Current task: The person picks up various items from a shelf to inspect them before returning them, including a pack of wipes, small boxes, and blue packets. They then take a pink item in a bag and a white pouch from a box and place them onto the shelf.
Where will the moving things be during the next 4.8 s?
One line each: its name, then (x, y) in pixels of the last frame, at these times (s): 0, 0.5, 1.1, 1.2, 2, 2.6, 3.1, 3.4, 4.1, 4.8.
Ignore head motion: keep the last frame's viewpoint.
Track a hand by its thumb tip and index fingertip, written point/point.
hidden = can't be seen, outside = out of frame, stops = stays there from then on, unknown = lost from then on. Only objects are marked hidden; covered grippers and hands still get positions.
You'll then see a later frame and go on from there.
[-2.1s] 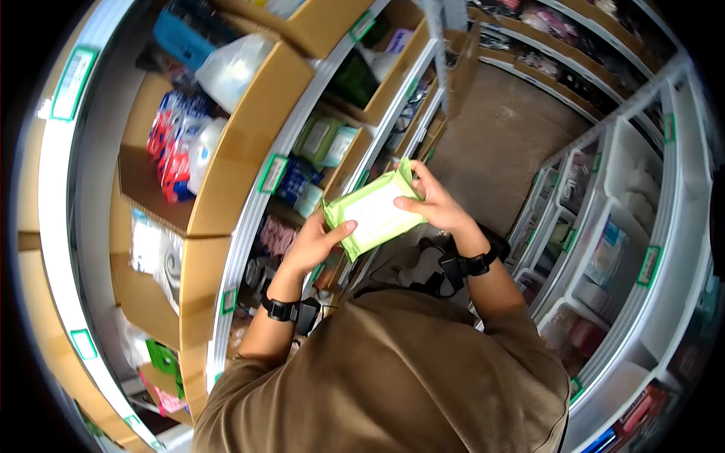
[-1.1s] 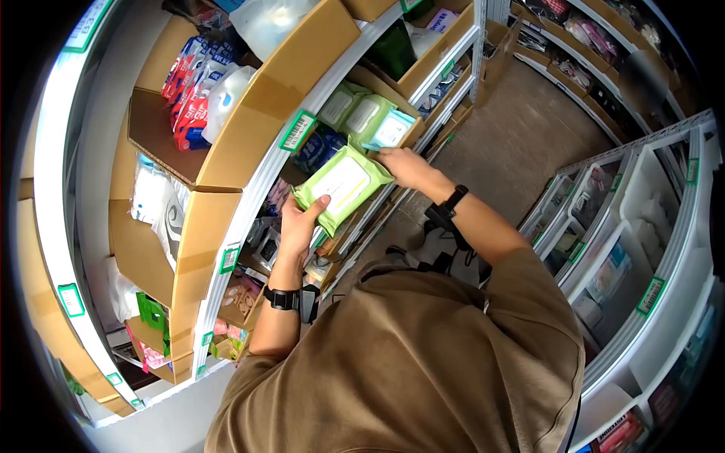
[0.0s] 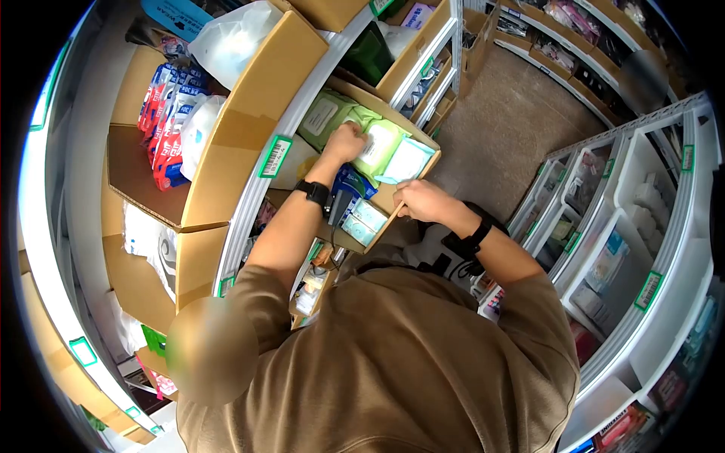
green wet wipes pack: (360, 125) (341, 122) hidden hidden hidden hidden hidden hidden hidden hidden
cardboard bin of wipes and blue packets: (365, 168) (362, 164) (332, 152) (324, 162) hidden hidden hidden hidden (327, 144) (327, 144)
pink and white patterned pack: hidden hidden hidden hidden (342, 387) (373, 353) (376, 355) (351, 360) (255, 406) (234, 393)
left hand: (365, 137)/(359, 125) (353, 148)/(349, 137) (283, 309)/(282, 308) (282, 332)/(281, 330) (344, 366)/(347, 365) (377, 345)/(384, 350) (376, 348)/(382, 349) (358, 362)/(359, 359) (263, 412)/(264, 404) (236, 402)/(238, 392)
right hand: (402, 213)/(402, 204) (394, 206)/(394, 200) (337, 156)/(337, 144) (332, 165)/(329, 150) (308, 358)/(307, 351) (350, 314)/(345, 311) (347, 313)/(346, 307) (332, 333)/(331, 327) (249, 395)/(253, 393) (231, 385)/(233, 382)

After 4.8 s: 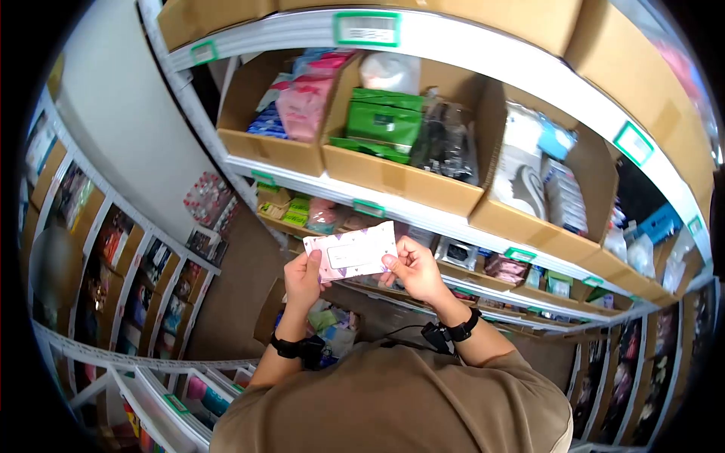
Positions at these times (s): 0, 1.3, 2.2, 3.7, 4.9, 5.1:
pink and white patterned pack: (351, 253) (563, 300) (545, 314) (509, 262) hidden hidden
left hand: (316, 248)/(329, 248) (547, 291)/(539, 294) (532, 316)/(531, 303) (492, 247)/(493, 242) (440, 289)/(430, 290) (352, 293)/(348, 302)
right hand: (385, 255)/(387, 257) (576, 310)/(575, 315) (555, 319)/(555, 324) (519, 273)/(516, 264) (486, 289)/(486, 283) (431, 297)/(430, 292)

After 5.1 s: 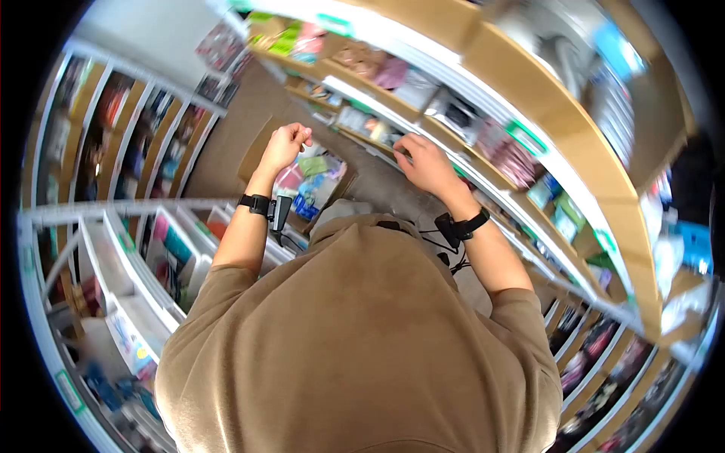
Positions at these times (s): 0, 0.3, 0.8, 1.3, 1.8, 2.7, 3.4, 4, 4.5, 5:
white Perfect Diary packet: hidden hidden hidden hidden (305, 150) (332, 146) (231, 105) (193, 84) (233, 84) (326, 85)
white Perfect Diary packet: hidden hidden (321, 212) (321, 212) (321, 212) hidden (198, 119) (163, 102) (196, 95) (272, 75)
left hand: (312, 128)/(308, 138) (262, 172)/(260, 169) (286, 182)/(281, 183) (327, 165)/(324, 169) (304, 163)/(301, 160) (327, 207)/(323, 213) (203, 131)/(201, 129) (182, 108)/(176, 106) (214, 104)/(216, 84) (296, 100)/(299, 69)
right hand: (399, 153)/(400, 146) (306, 150)/(308, 145) (322, 161)/(323, 155) (333, 165)/(336, 163) (305, 141)/(306, 146) (332, 145)/(334, 142) (236, 98)/(234, 90) (188, 85)/(201, 53) (226, 94)/(228, 79) (318, 107)/(318, 89)

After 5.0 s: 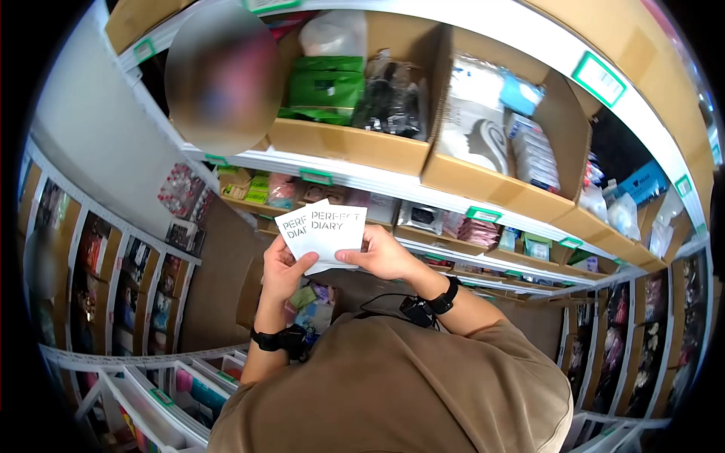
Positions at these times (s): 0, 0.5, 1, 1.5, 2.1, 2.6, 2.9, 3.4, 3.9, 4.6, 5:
white Perfect Diary packet: (336, 234) (426, 238) (487, 255) (481, 267) (469, 274) (428, 267) (400, 238) (370, 203) (371, 206) hidden hidden
white Perfect Diary packet: (294, 236) (385, 233) (459, 244) (463, 254) (437, 266) (404, 259) (384, 229) hidden hidden hidden hidden
left hand: (315, 251)/(307, 225) (404, 258)/(402, 230) (467, 264)/(465, 236) (470, 273)/(470, 254) (448, 283)/(446, 264) (401, 273)/(407, 247) (370, 202)/(377, 184) (351, 202)/(353, 187) (344, 203)/(346, 194) (282, 333)/(280, 331) (288, 319)/(284, 319)
right hand: (338, 254)/(330, 239) (432, 258)/(424, 239) (489, 279)/(485, 261) (484, 277)/(480, 261) (472, 281)/(464, 261) (436, 263)/(436, 247) (409, 237)/(412, 226) (377, 198)/(382, 191) (367, 194)/(373, 188) (321, 258)/(315, 253) (307, 287)/(305, 282)

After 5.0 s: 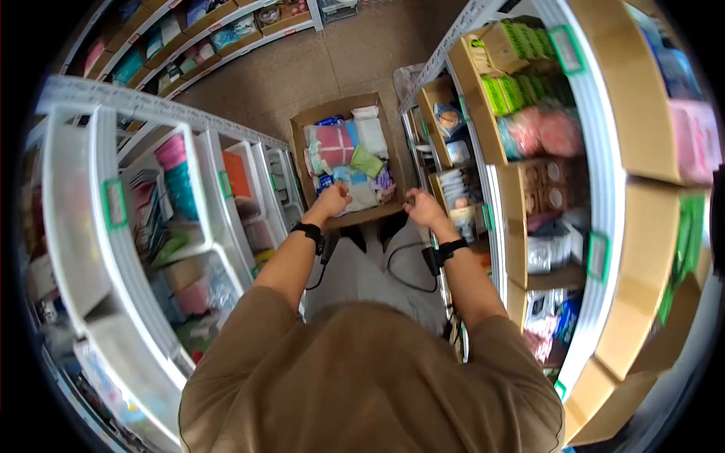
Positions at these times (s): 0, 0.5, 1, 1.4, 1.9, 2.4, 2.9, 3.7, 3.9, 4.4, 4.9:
white plastic pouch: (372, 136) (372, 136) (368, 131) (350, 138) (406, 123) (513, 251) (567, 328) (535, 367) (524, 379) (510, 410) (496, 430)
left hand: (350, 197)/(344, 188) (367, 142)/(357, 135) (368, 137)/(362, 134) (333, 116)/(336, 117) (326, 118)/(337, 75) (441, 263)/(459, 158) (556, 316)/(586, 262) (525, 381)/(550, 361) (512, 391)/(537, 376) (505, 426)/(521, 411) (495, 448)/(507, 440)
right hand: (405, 203)/(408, 195) (399, 189)/(406, 185) (394, 192)/(400, 187) (402, 122)/(388, 125) (488, 152)/(485, 136) (572, 297)/(564, 284) (587, 373)/(581, 375) (559, 405)/(551, 407) (550, 421)/(540, 422) (524, 447)/(518, 445) outside

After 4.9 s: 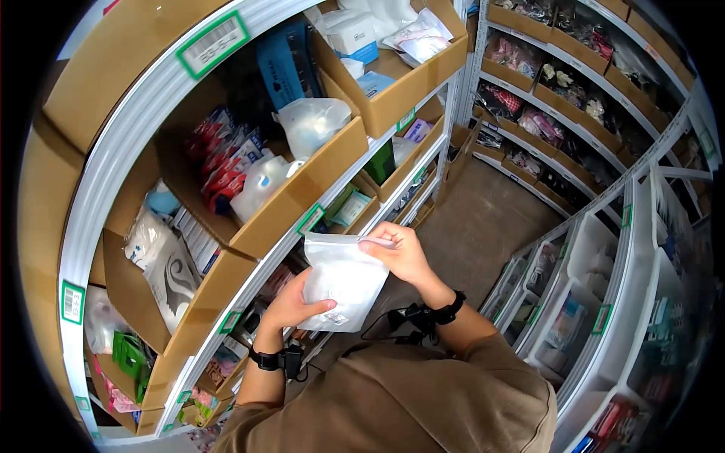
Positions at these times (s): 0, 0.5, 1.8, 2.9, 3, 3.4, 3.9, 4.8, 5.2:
white plastic pouch: (342, 283) (335, 271) (416, 147) (404, 155) (405, 153) (408, 158) (408, 158) hidden hidden
cardboard bin of green and purple packs: (404, 151) (406, 148) (432, 153) (424, 145) (424, 144) (418, 153) (409, 151) hidden hidden
left hand: (334, 303)/(331, 268) (335, 282)/(331, 256) (409, 181)/(406, 162) (391, 193)/(398, 162) (391, 194)/(397, 161) (387, 205)/(391, 171) (322, 271)/(321, 261) (278, 428)/(283, 432) (308, 441)/(312, 441)
right hand: (361, 244)/(366, 245) (403, 169)/(411, 174) (440, 150)/(442, 135) (417, 167)/(416, 165) (417, 170)/(420, 169) (424, 172)/(441, 163) (388, 186)/(406, 170) (265, 403)/(269, 398) (280, 432)/(281, 427)

